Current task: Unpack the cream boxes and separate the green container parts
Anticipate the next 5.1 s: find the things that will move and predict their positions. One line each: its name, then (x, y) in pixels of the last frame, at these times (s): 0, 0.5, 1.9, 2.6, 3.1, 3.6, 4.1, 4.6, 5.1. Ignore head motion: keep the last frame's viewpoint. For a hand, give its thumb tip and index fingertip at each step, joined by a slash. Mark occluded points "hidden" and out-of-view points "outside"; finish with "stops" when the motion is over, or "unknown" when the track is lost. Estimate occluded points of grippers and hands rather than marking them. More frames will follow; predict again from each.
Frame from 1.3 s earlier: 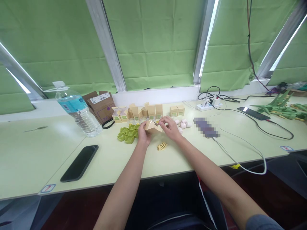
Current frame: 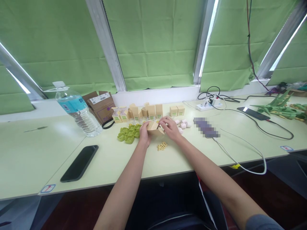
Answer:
green lid with pale pink inner cup: hidden hidden hidden hidden hidden (161, 121) (166, 119) (168, 123) (164, 127)
right hand: (161, 122)/(158, 126) (161, 122)/(158, 125) (157, 133)/(156, 133) (159, 125)/(159, 126) (160, 123)/(161, 124) (165, 118)/(165, 120) (170, 114)/(171, 116) (167, 116)/(166, 118) (160, 123)/(160, 125)

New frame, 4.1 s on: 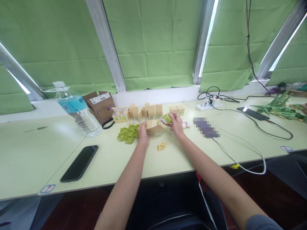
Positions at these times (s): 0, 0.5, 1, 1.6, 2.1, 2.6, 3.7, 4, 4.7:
green lid with pale pink inner cup: (166, 119) (168, 123) (164, 127) hidden hidden hidden hidden hidden hidden
right hand: (170, 114)/(171, 116) (167, 116)/(166, 118) (160, 123)/(160, 125) (158, 130)/(161, 137) (155, 134)/(162, 139) (158, 130)/(159, 137) (160, 129)/(157, 130) (159, 129)/(156, 131) (157, 133)/(159, 137)

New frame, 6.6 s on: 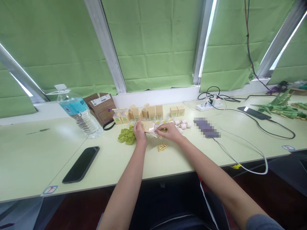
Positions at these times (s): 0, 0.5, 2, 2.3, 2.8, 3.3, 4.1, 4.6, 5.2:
tan cardboard cream box: (149, 127) (153, 124) (147, 118) (147, 117) (154, 112) (168, 100) (168, 105) (169, 108) (169, 109)
green lid with pale pink inner cup: (163, 130) (170, 125) hidden hidden hidden hidden hidden hidden hidden
clear jar with yellow label: hidden (162, 123) (159, 126) (159, 127) (157, 129) (157, 130) stops
left hand: (141, 122)/(144, 124) (146, 119)/(148, 119) (145, 118)/(146, 119) (145, 119)/(144, 119) (152, 114)/(146, 111) (166, 105)/(163, 97) (163, 111)/(163, 103) (164, 112)/(165, 105) (160, 109)/(163, 99)
right hand: (157, 131)/(156, 133) (162, 123)/(162, 126) (164, 125)/(164, 130) (163, 126)/(164, 132) (162, 128)/(163, 134) (161, 129)/(163, 135) stops

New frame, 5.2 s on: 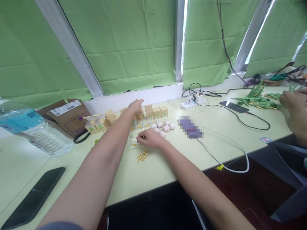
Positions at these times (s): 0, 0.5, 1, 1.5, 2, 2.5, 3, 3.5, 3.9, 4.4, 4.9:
tan cardboard cream box: (111, 118) (111, 118) (111, 118) (111, 118) (125, 116) stops
left hand: (142, 113)/(145, 102) (139, 110)/(140, 107) (137, 114)/(136, 106) (134, 113)/(135, 109) (125, 112)/(126, 108) (124, 119)/(125, 109) (118, 120)/(119, 116) (120, 117)/(122, 106) (112, 119)/(114, 110) (106, 115)/(108, 111) (109, 115)/(112, 111)

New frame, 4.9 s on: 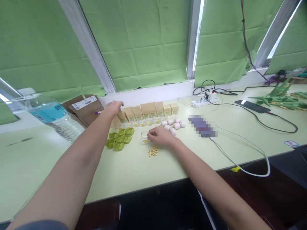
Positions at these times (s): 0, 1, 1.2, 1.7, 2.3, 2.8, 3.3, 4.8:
clear jar with yellow label: (145, 137) (145, 137) (145, 138) (145, 138) (148, 130) (146, 134) (134, 145) hidden
left hand: (121, 110)/(124, 106) (113, 116)/(112, 114) (114, 115)/(113, 113) (119, 119)/(118, 102) (151, 128)/(152, 124) (149, 136)/(148, 132) (138, 149)/(135, 149) (171, 117)/(171, 116)
right hand: (150, 136)/(153, 141) (150, 136)/(153, 142) (150, 136)/(153, 142) (149, 136)/(153, 142) (151, 130)/(153, 136) (151, 130)/(150, 132) (150, 132)/(151, 137) unknown

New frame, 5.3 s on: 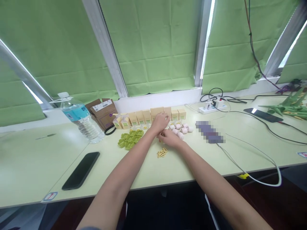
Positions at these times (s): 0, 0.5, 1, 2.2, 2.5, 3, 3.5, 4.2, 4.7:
green lid with pale pink inner cup: hidden (163, 137) (161, 135) (159, 129) (158, 131) (159, 132) stops
left hand: (169, 117)/(169, 119) (158, 129)/(160, 131) (166, 136)/(166, 134) (156, 128)/(156, 126) (158, 130)/(158, 127) (158, 130)/(160, 128) stops
right hand: (159, 136)/(159, 140) (162, 127)/(158, 128) (163, 126)/(159, 126) (157, 133)/(158, 127) (157, 134)/(157, 127) (157, 133)/(157, 129) (158, 134)/(158, 129) (160, 134)/(157, 132) (159, 134)/(158, 132)

